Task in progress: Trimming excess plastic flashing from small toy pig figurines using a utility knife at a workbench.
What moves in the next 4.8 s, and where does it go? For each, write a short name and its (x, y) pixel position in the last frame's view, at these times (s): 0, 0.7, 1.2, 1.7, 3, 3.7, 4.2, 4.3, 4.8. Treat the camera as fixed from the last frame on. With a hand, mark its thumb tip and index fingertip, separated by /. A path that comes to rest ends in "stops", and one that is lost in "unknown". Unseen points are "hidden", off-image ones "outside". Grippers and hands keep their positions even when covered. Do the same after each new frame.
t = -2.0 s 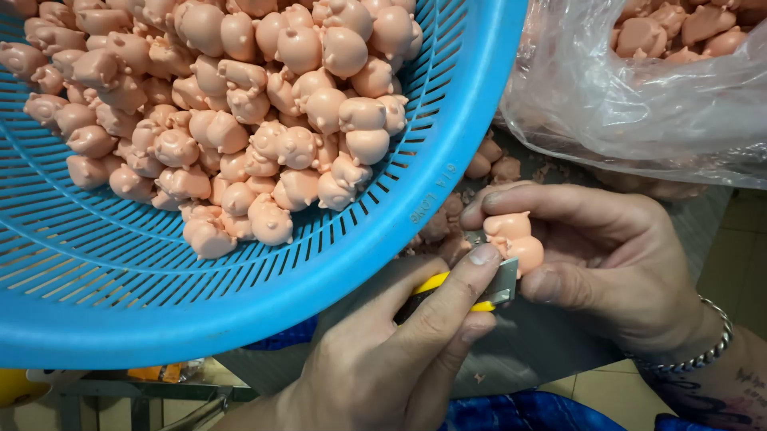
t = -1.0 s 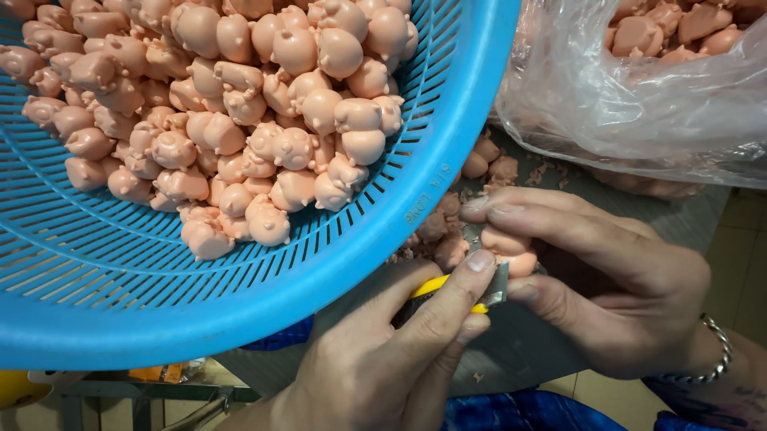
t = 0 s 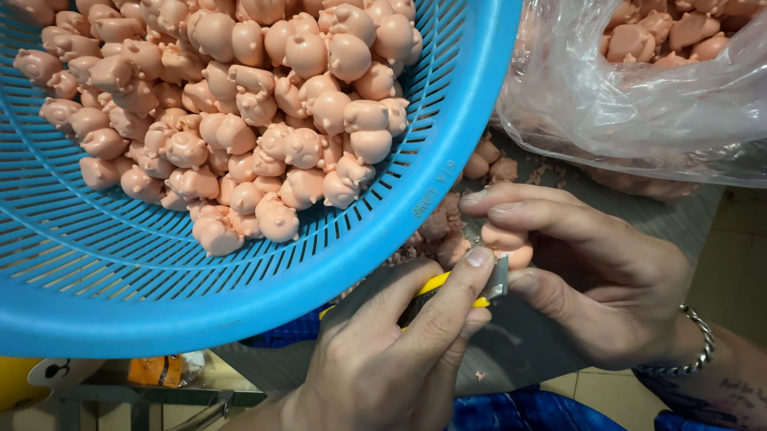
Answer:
pink toy pig figurine: (507, 243) (505, 237) (508, 243) (510, 243) (514, 249) (515, 242) (516, 207) (512, 213) (514, 224)
left hand: (471, 312)/(485, 265) (475, 311)/(483, 257) (478, 317)/(479, 269) (480, 320)/(469, 258) (481, 323)/(480, 267) (477, 326)/(476, 268) (478, 311)/(479, 269) (477, 309)/(484, 270) (456, 322)/(502, 289)
right hand: (515, 285)/(497, 215) (515, 279)/(494, 205) (522, 286)/(498, 202) (523, 287)/(501, 198) (523, 288)/(506, 220) (528, 276)/(503, 208) (551, 253)/(510, 239) (532, 311)/(511, 247) (531, 280)/(504, 257)

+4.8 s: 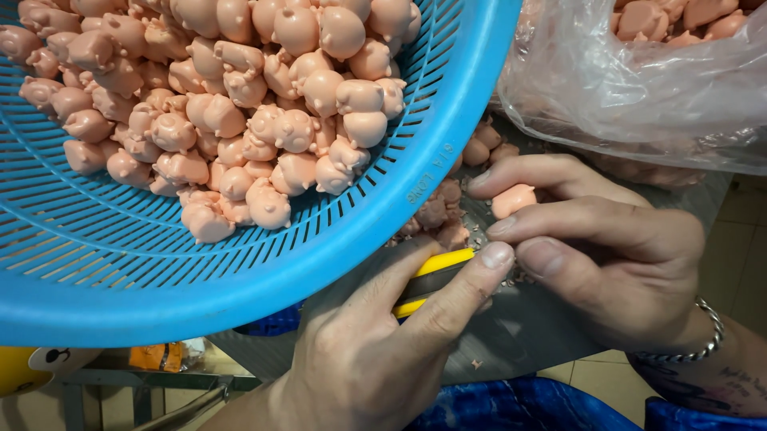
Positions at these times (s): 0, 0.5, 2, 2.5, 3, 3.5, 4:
yellow utility knife: (449, 277) (450, 271) (454, 274) (453, 273) (444, 288) (373, 366) (383, 375)
pink toy pig figurine: (514, 202) (523, 208) (506, 223) (506, 221) (509, 223) hidden hidden
left hand: (453, 303)/(500, 267) (465, 297)/(472, 248) (468, 296)/(475, 251) (468, 296)/(469, 247) (462, 311)/(467, 262) (377, 404)/(375, 299) (385, 412)/(392, 317)
right hand: (530, 260)/(503, 237) (551, 235)/(505, 178) (519, 274)/(515, 204) (521, 272)/(514, 203) (529, 273)/(518, 186) (505, 246)/(480, 185) (458, 274)/(450, 231)

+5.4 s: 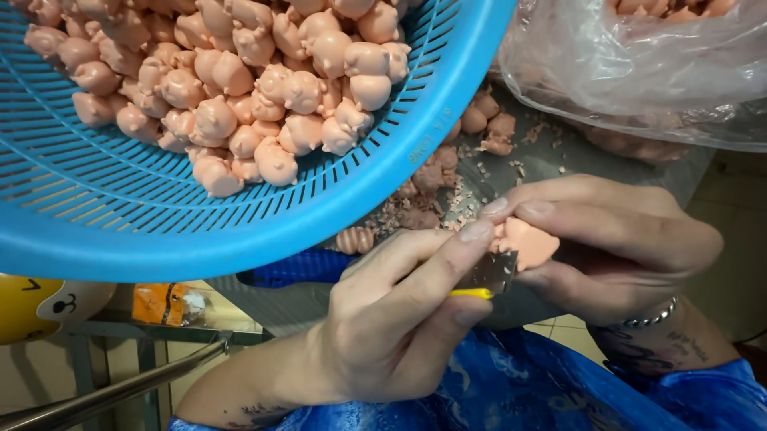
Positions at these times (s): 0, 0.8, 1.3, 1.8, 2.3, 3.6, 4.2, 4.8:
yellow utility knife: (470, 275) (467, 262) (470, 258) (469, 257) (471, 258) (469, 258) (461, 250) (468, 254)
pink toy pig figurine: (525, 243) (526, 224) (528, 216) (524, 219) (522, 223) (522, 223) (516, 208) (516, 206)
left hand: (483, 301)/(480, 235) (480, 288)/(485, 228) (486, 285)/(494, 228) (484, 283)/(492, 231) (484, 280)/(496, 234) (482, 282)/(497, 235) (478, 276)/(488, 225) (482, 278)/(475, 207)
right hand: (528, 277)/(527, 216) (525, 255)/(523, 186) (549, 254)/(515, 176) (542, 260)/(515, 179) (539, 265)/(511, 182) (528, 253)/(525, 191) (519, 245)/(512, 162) (526, 247)/(511, 163)

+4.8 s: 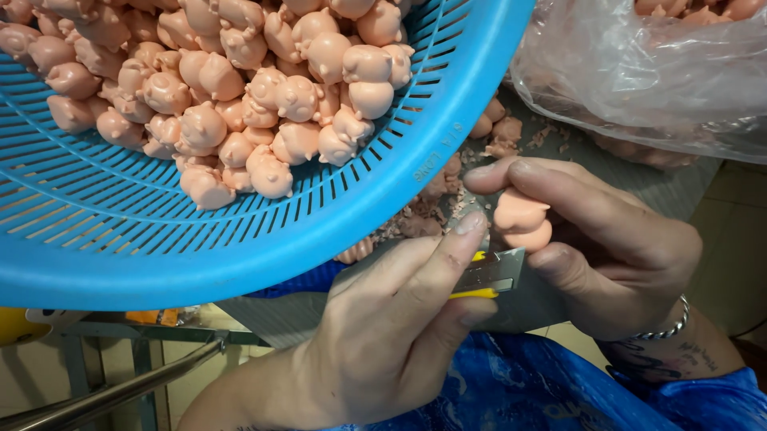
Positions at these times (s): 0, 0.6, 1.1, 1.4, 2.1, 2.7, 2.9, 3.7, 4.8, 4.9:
yellow utility knife: (472, 274) (465, 269) (461, 286) (452, 312) (463, 264) (467, 265) (463, 263) (460, 261) (470, 259) (472, 259)
pink toy pig figurine: (523, 220) (515, 226) (603, 173) hidden hidden hidden hidden hidden hidden hidden
pink toy pig figurine: hidden hidden hidden hidden (537, 212) (537, 229) (539, 233) (529, 229) stops
left hand: (486, 299)/(480, 225) (479, 295)/(481, 231) (471, 311)/(465, 228) (459, 338)/(458, 256) (477, 289)/(475, 214) (485, 293)/(487, 235) (484, 288)/(490, 229) (480, 287)/(488, 233) (487, 287)/(506, 233) (485, 289)/(509, 235)
right hand: (533, 263)/(517, 173) (525, 261)/(507, 186) (575, 235)/(581, 125) (565, 199)/(529, 156) (554, 242)/(538, 176) (531, 269)/(538, 204) (533, 269)/(540, 205) (516, 255)/(514, 198) (547, 250)/(523, 187) (546, 251)/(524, 184)

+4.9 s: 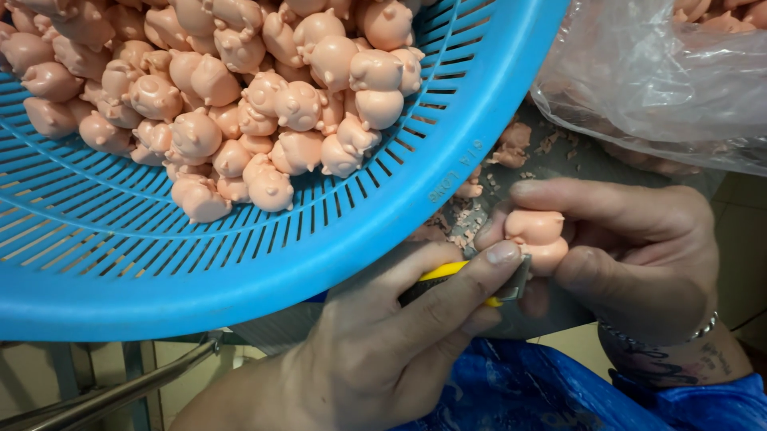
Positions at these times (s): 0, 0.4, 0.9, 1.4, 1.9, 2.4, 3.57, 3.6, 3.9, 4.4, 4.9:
yellow utility knife: (477, 279) (478, 282) (473, 280) (464, 277) (458, 286) (462, 288) (485, 291) (484, 290) (488, 291) (531, 283) (523, 287)
pink toy pig figurine: (536, 241) (534, 238) (535, 239) (532, 231) (593, 201) hidden hidden hidden hidden hidden hidden
pink toy pig figurine: hidden hidden hidden hidden hidden hidden (532, 222) (531, 223) (526, 219) (547, 204) (552, 211)
left hand: (491, 310)/(519, 256) (485, 311)/(518, 259) (487, 302)/(517, 258) (478, 299)/(506, 251) (476, 308)/(468, 217) (487, 316)/(481, 247) (499, 318)/(505, 243) (498, 317)/(504, 242) (504, 322)/(507, 246) (548, 320)/(558, 205) (536, 327)/(546, 228)
right hand: (552, 265)/(530, 194) (556, 261)/(528, 187) (540, 274)/(535, 197) (540, 257)/(526, 186) (594, 245)/(575, 172) (507, 217)/(479, 167) (534, 258)/(530, 187) (528, 264)/(529, 192) (533, 251)/(524, 195) (551, 254)/(552, 148) (562, 253)/(556, 171)

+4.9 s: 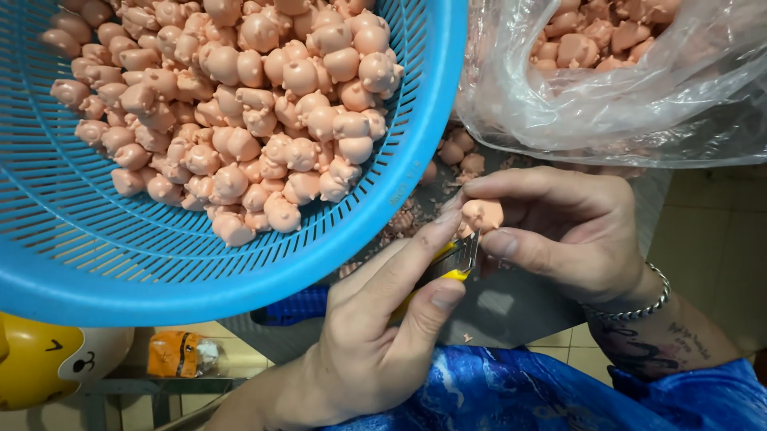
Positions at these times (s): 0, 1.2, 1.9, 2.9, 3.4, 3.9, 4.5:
left hand: (457, 290)/(452, 222) (463, 285)/(462, 237) (461, 283)/(462, 237) (462, 284)/(467, 238) (461, 289)/(468, 243) (459, 287)/(469, 246) (449, 283)/(453, 230)
right hand: (496, 248)/(477, 188) (489, 260)/(488, 207) (485, 254)/(486, 204) (502, 267)/(478, 186) (501, 263)/(479, 188) (490, 263)/(480, 190) (499, 250)/(478, 171)

